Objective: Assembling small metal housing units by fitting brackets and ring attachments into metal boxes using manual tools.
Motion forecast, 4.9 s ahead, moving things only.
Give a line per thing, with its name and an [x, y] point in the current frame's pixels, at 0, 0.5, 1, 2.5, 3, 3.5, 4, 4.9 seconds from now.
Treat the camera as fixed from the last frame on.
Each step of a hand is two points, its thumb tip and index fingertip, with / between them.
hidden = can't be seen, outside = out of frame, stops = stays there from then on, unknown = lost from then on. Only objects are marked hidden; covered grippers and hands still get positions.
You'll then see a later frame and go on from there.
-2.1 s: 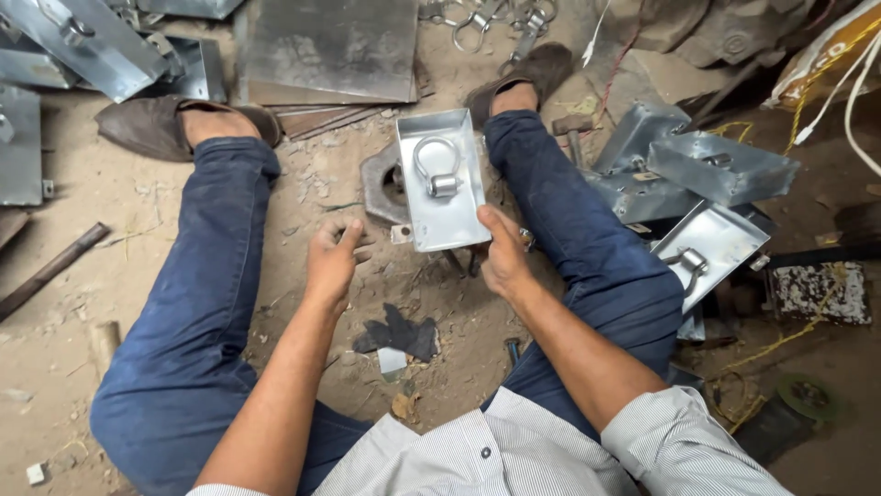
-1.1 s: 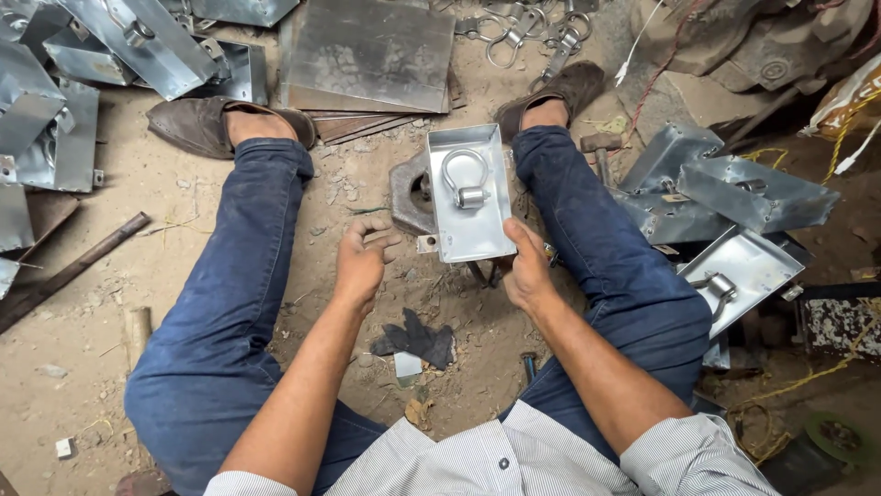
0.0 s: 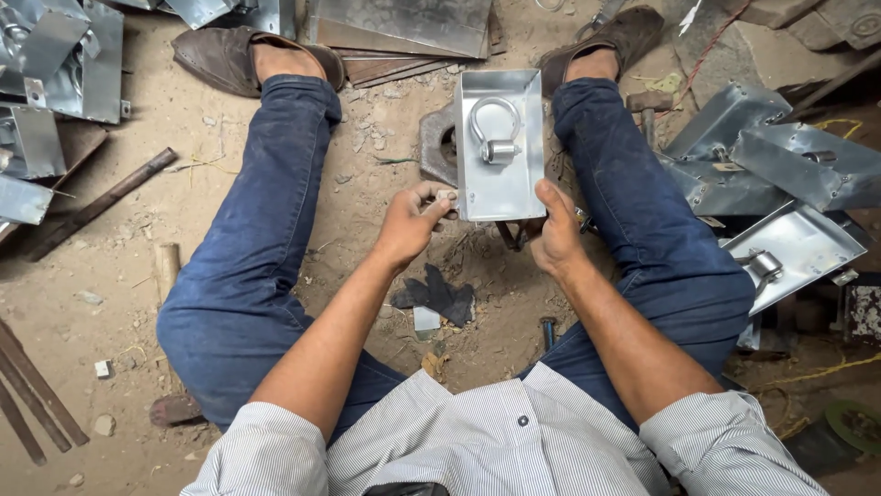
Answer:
galvanized metal box with ring: [500, 145] [496, 145] [499, 136] [413, 167] [458, 138] stops
small hammer: hidden hidden hidden [511, 177] [531, 177] [509, 173] [527, 169] [560, 173]
left hand: [449, 201]/[455, 197] [438, 194]/[446, 184] [446, 197]/[452, 190] [380, 181]/[382, 143] [424, 157]/[412, 115] stops
right hand: [543, 183]/[518, 176] [535, 190]/[516, 162] [545, 187]/[522, 166] [525, 197]/[508, 197] [529, 199]/[520, 209] [532, 177]/[521, 186] [532, 186]/[524, 199] [559, 184]/[546, 179]

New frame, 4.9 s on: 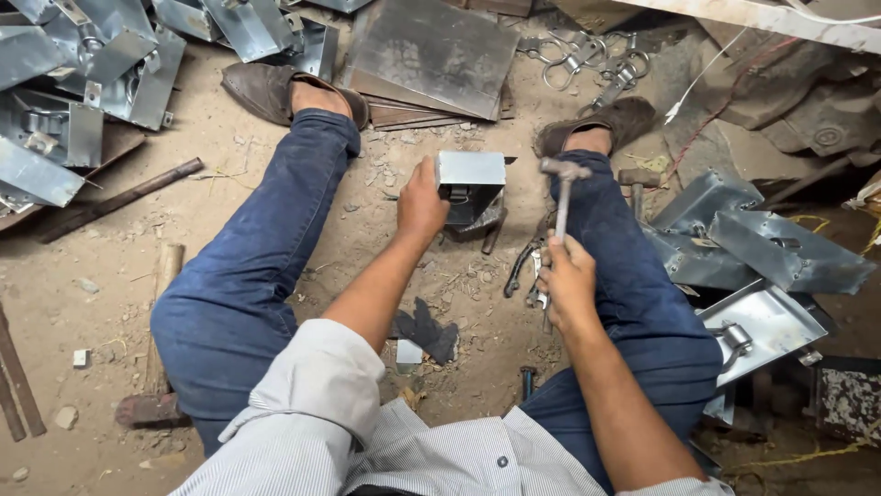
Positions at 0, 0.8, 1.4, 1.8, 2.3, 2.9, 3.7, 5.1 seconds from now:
galvanized metal box with ring: [471, 183] [447, 244] [460, 234] [457, 244] [442, 229] [491, 193] [491, 191] [451, 235]
small hammer: [560, 227] [530, 229] [509, 292] [508, 267] hidden hidden hidden [493, 252]
left hand: [436, 199]/[428, 155] [427, 226]/[427, 235] [431, 215]/[432, 209] [433, 223]/[431, 210] [415, 227]/[406, 203] [458, 206]/[454, 164] [458, 208]/[454, 163] [436, 215]/[419, 214]
right hand: [558, 237]/[547, 231] [505, 263]/[507, 251] [498, 270]/[492, 256] [494, 268]/[499, 253] [534, 243]/[521, 254] [550, 238]/[537, 254] [575, 252]/[560, 257] [496, 280]/[501, 246]

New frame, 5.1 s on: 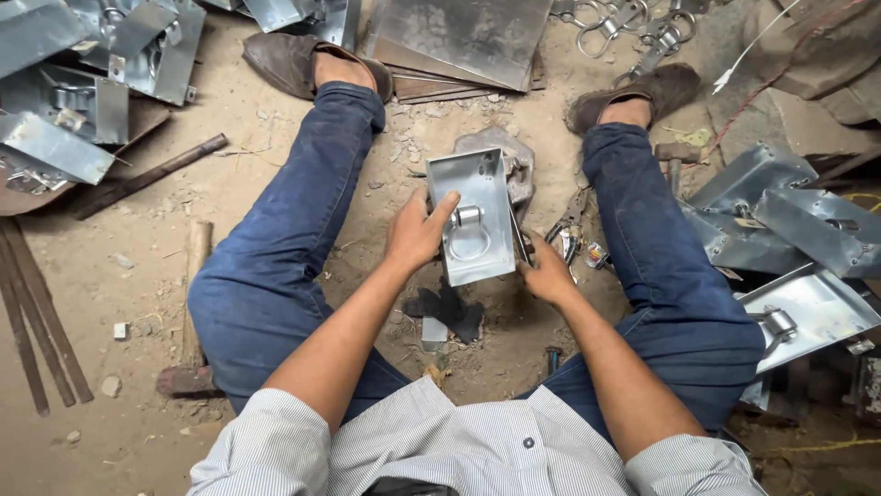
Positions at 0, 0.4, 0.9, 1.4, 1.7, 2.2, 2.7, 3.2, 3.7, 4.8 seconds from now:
galvanized metal box with ring: [472, 216] [477, 219] [493, 204] [494, 207] [481, 218] [490, 208] [503, 197] [508, 192] stops
small hammer: [519, 237] [527, 206] stops
left hand: [456, 196]/[439, 194] [455, 192]/[449, 194] [480, 219]/[450, 177] [511, 282]/[482, 253] [460, 200]/[453, 177] [447, 189]/[435, 159] [451, 193]/[441, 167] [453, 198]/[446, 177] [454, 198]/[450, 183] [478, 220]/[477, 220]
right hand: [517, 263]/[523, 227] [528, 226]/[511, 219] [515, 240]/[520, 212] [524, 236]/[522, 216] [516, 239]/[513, 218] [525, 232]/[517, 215] [539, 226]/[531, 212] [541, 223]/[534, 206] [545, 222]/[536, 205] [545, 225]/[531, 212]

